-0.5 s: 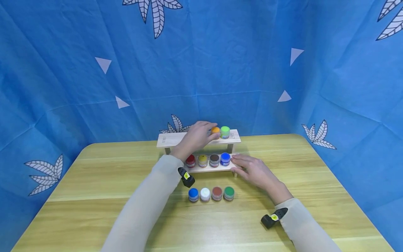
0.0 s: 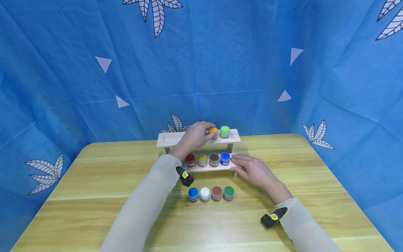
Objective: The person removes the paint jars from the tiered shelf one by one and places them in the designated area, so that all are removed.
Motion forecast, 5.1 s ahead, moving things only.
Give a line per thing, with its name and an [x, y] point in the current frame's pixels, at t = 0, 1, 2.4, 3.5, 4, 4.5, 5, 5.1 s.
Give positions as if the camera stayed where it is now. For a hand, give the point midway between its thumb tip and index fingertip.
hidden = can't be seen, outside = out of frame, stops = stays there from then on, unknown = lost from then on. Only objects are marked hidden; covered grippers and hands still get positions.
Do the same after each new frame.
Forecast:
orange paint jar: [213, 132] [197, 138] [186, 173] [181, 189] [181, 192] stops
left hand: [218, 130] [202, 136] [192, 171] [186, 187] [186, 191] [187, 187] [199, 166] [202, 159]

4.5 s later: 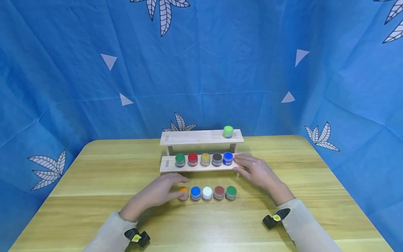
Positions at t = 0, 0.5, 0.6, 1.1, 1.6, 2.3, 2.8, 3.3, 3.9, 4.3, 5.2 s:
lime green paint jar: [228, 132] [228, 132] [228, 132] [228, 132] [228, 132] [228, 131] [228, 130] [222, 131] [212, 133] [204, 138] [188, 154]
left hand: [190, 186] [203, 165] [206, 159] [219, 139] [228, 132] [233, 127] [233, 129] [227, 130] [217, 132] [209, 137] [193, 152]

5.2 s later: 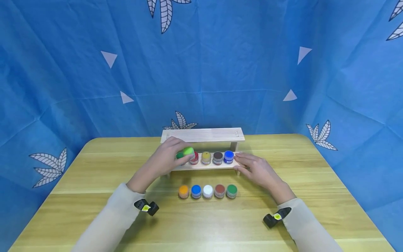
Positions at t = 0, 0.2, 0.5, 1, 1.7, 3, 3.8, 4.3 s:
lime green paint jar: [189, 153] [184, 157] [180, 165] [175, 176] [171, 185] [170, 191] stops
left hand: [194, 151] [191, 155] [186, 163] [181, 173] [178, 184] [181, 180] [186, 159] [187, 156]

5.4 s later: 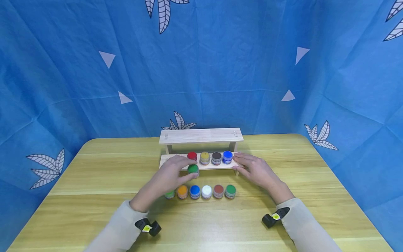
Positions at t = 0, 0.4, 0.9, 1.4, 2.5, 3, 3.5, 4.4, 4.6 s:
dark green paint jar: [193, 170] [205, 181] [218, 192] [223, 205] [227, 211] stops
left hand: [199, 170] [211, 181] [224, 191] [230, 203] [233, 209] [227, 191] [209, 165] [197, 154] [197, 155]

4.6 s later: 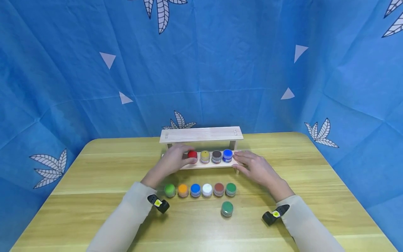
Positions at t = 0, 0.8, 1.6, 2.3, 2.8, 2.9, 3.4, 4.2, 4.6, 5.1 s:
red paint jar: [192, 156] [195, 161] [205, 183] [214, 203] [214, 207] stops
left hand: [197, 154] [201, 160] [210, 183] [219, 203] [219, 207] [219, 207] [218, 201] [209, 159] [208, 153] [209, 153]

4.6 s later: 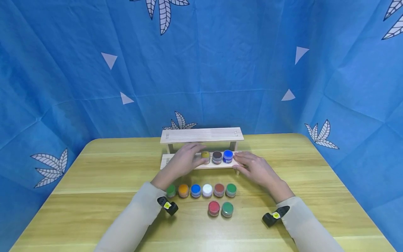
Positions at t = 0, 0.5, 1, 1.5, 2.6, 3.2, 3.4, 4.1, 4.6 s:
mustard yellow paint jar: [205, 157] [205, 157] [204, 158] [200, 164] [199, 193] [200, 204] [200, 207] stops
left hand: [209, 153] [210, 154] [209, 156] [205, 163] [205, 193] [206, 203] [206, 205] [207, 201] [208, 175]

